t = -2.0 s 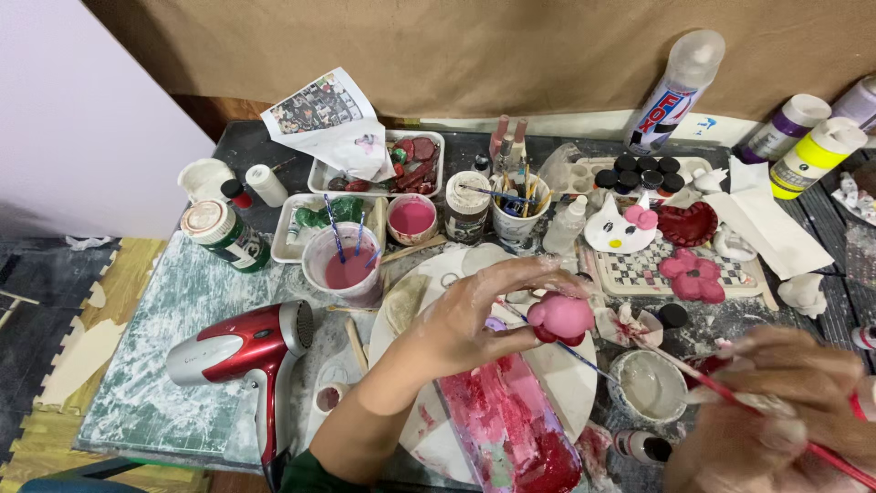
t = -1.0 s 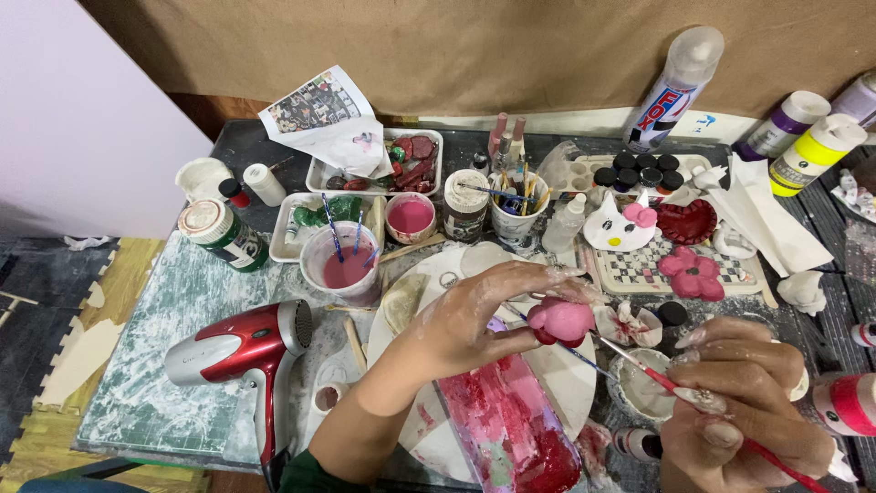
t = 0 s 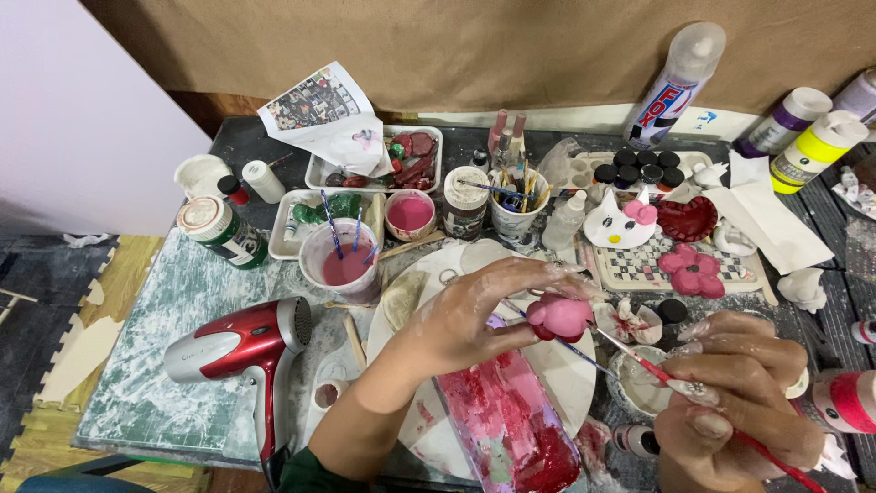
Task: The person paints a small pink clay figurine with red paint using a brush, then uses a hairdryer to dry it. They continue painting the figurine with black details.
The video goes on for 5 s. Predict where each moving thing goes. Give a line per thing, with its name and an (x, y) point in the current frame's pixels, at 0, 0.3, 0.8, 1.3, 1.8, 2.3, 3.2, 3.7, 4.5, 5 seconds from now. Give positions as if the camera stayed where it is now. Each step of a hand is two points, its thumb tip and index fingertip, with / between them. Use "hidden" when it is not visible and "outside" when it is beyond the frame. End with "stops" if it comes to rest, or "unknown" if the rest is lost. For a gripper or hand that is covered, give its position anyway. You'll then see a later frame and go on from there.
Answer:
small pink clay figurine: (560, 318) (561, 314) (562, 313) (562, 313) (562, 313) (563, 313) (530, 282) (511, 274) (497, 255) (486, 243)
red-handled paintbrush: (706, 407) (681, 414) (677, 413) (673, 413) (669, 415) (674, 414) (839, 424) outside (653, 289) (768, 271)
left hand: (543, 339)/(553, 271) (549, 340)/(565, 286) (545, 337)/(548, 278) (548, 337)/(550, 276) (547, 337)/(547, 279) (550, 338)/(547, 278) (523, 308)/(514, 229) (507, 302)/(486, 206) (500, 283)/(465, 182) (489, 274)/(461, 174)
right hand: (706, 399)/(732, 394) (666, 407)/(678, 398) (658, 406)/(676, 394) (651, 405)/(669, 394) (648, 409)/(650, 397) (653, 404)/(663, 400) (865, 447)/(805, 397) (677, 441)/(721, 434) (637, 258)/(662, 245) (774, 191)/(755, 192)

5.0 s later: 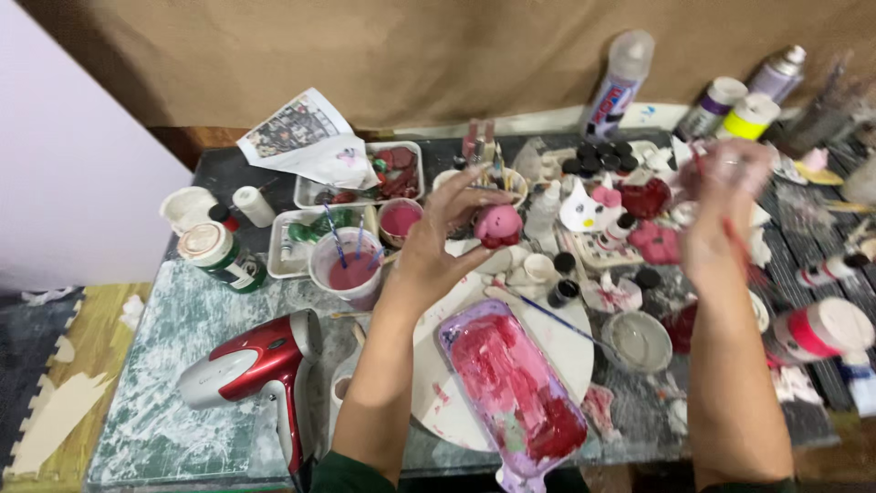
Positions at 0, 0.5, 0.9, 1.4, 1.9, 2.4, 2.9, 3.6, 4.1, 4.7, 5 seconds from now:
small pink clay figurine: (498, 226) (504, 223) (507, 227) (515, 230) stops
red-handled paintbrush: (728, 226) (711, 263) (653, 301) (669, 252) (672, 277) (645, 298) (637, 299) (638, 299) (641, 299) stops
left hand: (501, 255)/(474, 167) (501, 251)/(479, 178) (499, 256)/(496, 192) (516, 260)/(503, 177) (517, 262)/(496, 188) (519, 256)/(498, 194) (523, 258)/(500, 192) stops
right hand: (723, 160)/(708, 164) (675, 245)/(679, 253) (624, 279)/(619, 277) (635, 233)/(640, 246) (642, 257)/(679, 255) (604, 266)/(612, 278) (586, 264)/(598, 277) (584, 264)/(596, 276) (591, 263)/(602, 277) stops

